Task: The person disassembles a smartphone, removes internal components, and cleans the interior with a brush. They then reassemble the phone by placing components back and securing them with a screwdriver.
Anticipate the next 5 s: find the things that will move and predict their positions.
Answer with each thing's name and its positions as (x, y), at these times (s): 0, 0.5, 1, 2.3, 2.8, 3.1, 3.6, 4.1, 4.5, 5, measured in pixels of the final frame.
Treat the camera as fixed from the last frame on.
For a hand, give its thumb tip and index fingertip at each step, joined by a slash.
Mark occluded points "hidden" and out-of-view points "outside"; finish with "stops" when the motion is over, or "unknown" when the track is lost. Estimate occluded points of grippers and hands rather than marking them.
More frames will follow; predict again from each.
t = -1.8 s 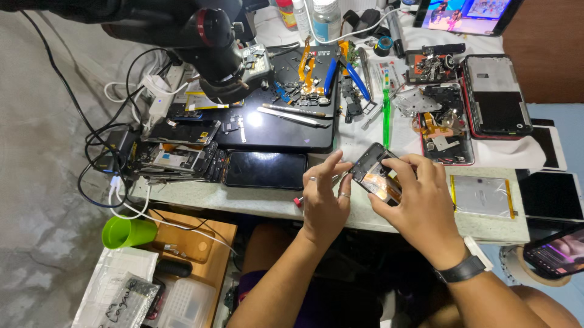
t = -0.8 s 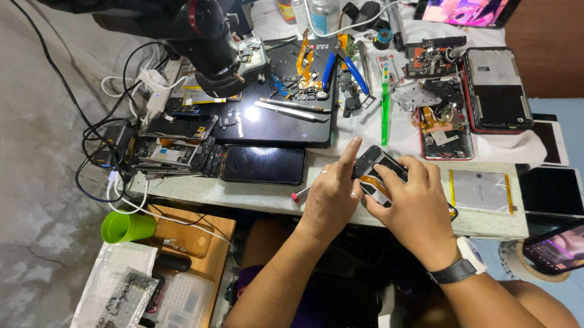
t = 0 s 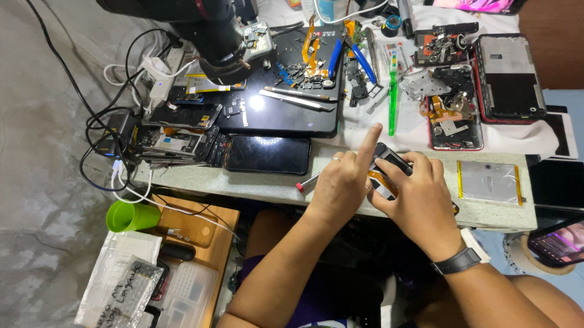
opened black smartphone with orange flex cable: (392, 178) (389, 175) (399, 173) (394, 180) (387, 184) (391, 181) (390, 182) (387, 186) stops
small black speaker module: (380, 151) (370, 157) (381, 155) (374, 173) (362, 167) (366, 165) stops
silver curved tweezers: (295, 99) (295, 99) (295, 99) (295, 99) (295, 99) (298, 99) (312, 110) (343, 182) (346, 182) (349, 185)
left hand: (361, 174)/(373, 123) (328, 158)/(328, 142) (304, 173)/(300, 154) (281, 168)/(282, 151) (321, 130)/(333, 117) (310, 114)/(309, 115) (315, 118)/(314, 112) (341, 181)/(346, 168) (341, 194)/(351, 184) (346, 195)/(356, 186)
right hand: (376, 193)/(379, 161) (376, 190)/(381, 161) (390, 189)/(373, 168) (384, 175)/(375, 171) (378, 177)/(362, 169) (380, 176)/(367, 168) (373, 174)/(369, 166) (369, 175)/(371, 161) stops

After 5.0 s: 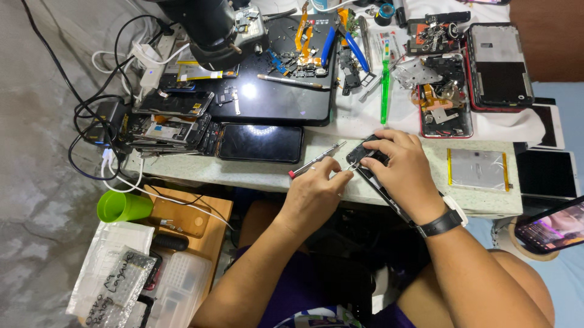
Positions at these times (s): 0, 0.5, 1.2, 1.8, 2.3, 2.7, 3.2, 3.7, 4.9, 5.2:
small black speaker module: (360, 152) (359, 153) (359, 153) (359, 153) (360, 151) (363, 149) (364, 148) (373, 144) (373, 145) (366, 152)
silver curved tweezers: (342, 173) (343, 176) (345, 176) (344, 173) (344, 174) (343, 172) (343, 166) (350, 155) (348, 156) (316, 109)
left hand: (340, 183)/(350, 174) (343, 186)/(353, 175) (337, 191)/(351, 176) (339, 186)/(350, 172) (339, 186)/(349, 172) (338, 183)/(349, 174) (342, 182)/(350, 170) (344, 177)/(355, 164) (342, 179)/(353, 168) (309, 139)/(321, 123)
right hand: (364, 163)/(368, 146) (365, 163)/(368, 146) (364, 162)/(368, 143) (364, 163)/(368, 139) (364, 162)/(371, 137) (363, 163)/(379, 124) (364, 162)/(385, 129) (370, 160)/(390, 118) (370, 159)/(382, 125) (366, 168)/(375, 130)

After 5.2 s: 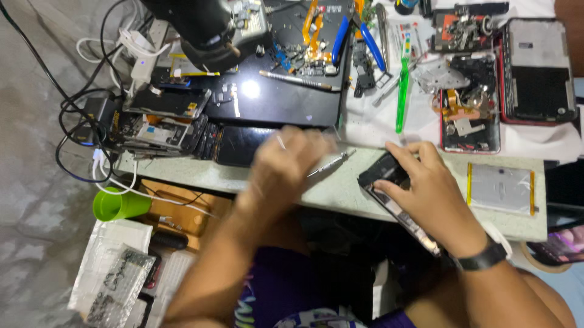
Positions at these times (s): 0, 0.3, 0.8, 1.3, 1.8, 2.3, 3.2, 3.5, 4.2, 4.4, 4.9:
opened black smartphone with orange flex cable: (400, 197) (399, 198) (404, 201) (406, 205) (404, 205) (403, 203) (403, 204) (393, 197) (394, 188) stops
small black speaker module: (378, 169) (375, 170) (380, 168) (371, 167) (373, 164) (373, 164) (296, 120) (292, 121) stops
silver curved tweezers: (324, 134) (282, 98) (291, 110) stops
left hand: (315, 156)/(329, 140) (307, 111)/(320, 98) (368, 185)/(360, 180) (357, 177)/(360, 157) (359, 177)/(364, 156) (357, 180)/(365, 158) (283, 121)/(283, 108) (279, 109)/(278, 102) (347, 191)/(350, 180) (343, 191)/(348, 183) (323, 236)/(324, 235)
right hand: (377, 188)/(389, 145) (377, 186)/(379, 147) (382, 185)/(383, 145) (384, 190)/(388, 152) (389, 182)/(389, 152) (388, 167)/(390, 138) (406, 150)/(403, 157) (372, 211)/(380, 166) (372, 209)/(366, 166) (372, 210)/(367, 168) (378, 210)/(372, 170)

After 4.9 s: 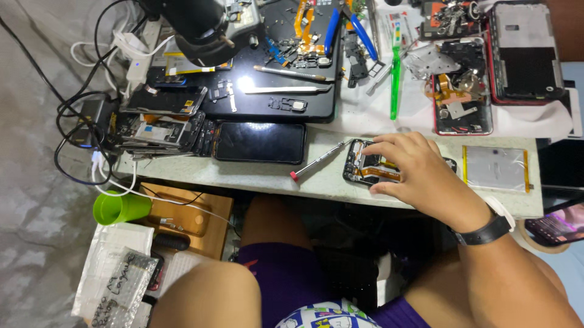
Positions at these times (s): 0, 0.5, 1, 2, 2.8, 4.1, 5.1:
opened black smartphone with orange flex cable: (391, 167) (390, 170) (394, 174) (402, 172) stops
metal craft knife: (293, 74) (293, 74) (293, 74) (293, 74) (293, 74) (312, 61) (309, 156)
left hand: (320, 209)/(321, 206) (315, 207)/(308, 215) (343, 185)/(328, 171) (378, 165)/(378, 136) (357, 82)/(363, 79) (297, 65)/(298, 62) (298, 162)/(279, 139)
right hand: (374, 192)/(367, 152) (372, 195)/(366, 159) (367, 196)/(363, 175) (367, 192)/(363, 169) (365, 188)/(362, 175) (362, 183)/(367, 172) (363, 180)/(369, 170)

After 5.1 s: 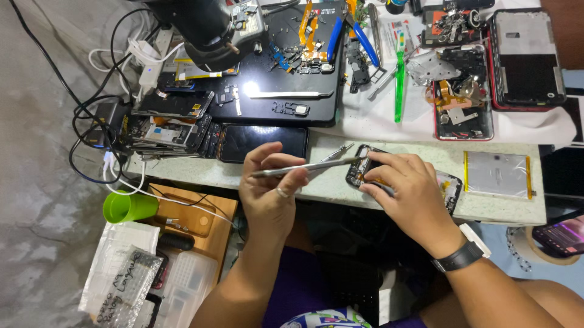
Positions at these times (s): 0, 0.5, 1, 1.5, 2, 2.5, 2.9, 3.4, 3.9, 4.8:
metal craft knife: (308, 167) (315, 170) (317, 192) (326, 204) (326, 201) (318, 188) (290, 188) (309, 89) (300, 91) (300, 91)
left hand: (299, 172)/(281, 149) (335, 175)/(326, 171) (335, 186)/(330, 179) (341, 198)/(337, 192) (341, 194)/(337, 189) (330, 184)/(331, 183) (311, 173)/(308, 164) (292, 87)/(294, 85) (348, 172)/(349, 170) (349, 182)/(357, 165)
right hand: (364, 190)/(371, 180) (365, 187)/(372, 177) (365, 187)/(371, 177) (365, 185)/(372, 175) (365, 186)/(372, 176) (365, 187)/(372, 175) (366, 185)/(354, 171) (366, 189)/(368, 172) (367, 188)/(376, 177) (371, 196)/(381, 185)

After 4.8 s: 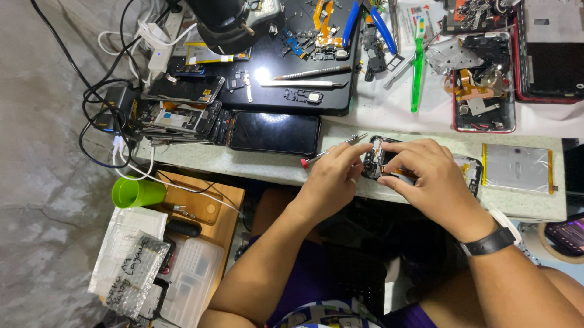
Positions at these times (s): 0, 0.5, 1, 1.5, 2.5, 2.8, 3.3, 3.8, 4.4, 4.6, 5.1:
opened black smartphone with orange flex cable: (420, 167) (420, 167) (422, 163) (417, 163) (422, 166) (419, 164) (420, 155) (424, 155) (425, 149) stops
left hand: (360, 166)/(369, 149) (369, 163)/(370, 149) (360, 161)/(364, 152) (351, 183)/(367, 172) (361, 167)/(359, 167) (357, 169)/(356, 167) (372, 170)/(372, 142) (369, 158)/(373, 139) (381, 159)/(387, 137) (381, 161)/(387, 138) (381, 161)/(387, 144)
right hand: (382, 182)/(393, 171) (382, 184)/(390, 173) (382, 175)/(391, 166) (384, 166)/(392, 164) (378, 177)/(383, 163) (375, 180)/(383, 156) (383, 172)/(389, 148) (385, 166)/(395, 144) (392, 156)/(400, 139) stops

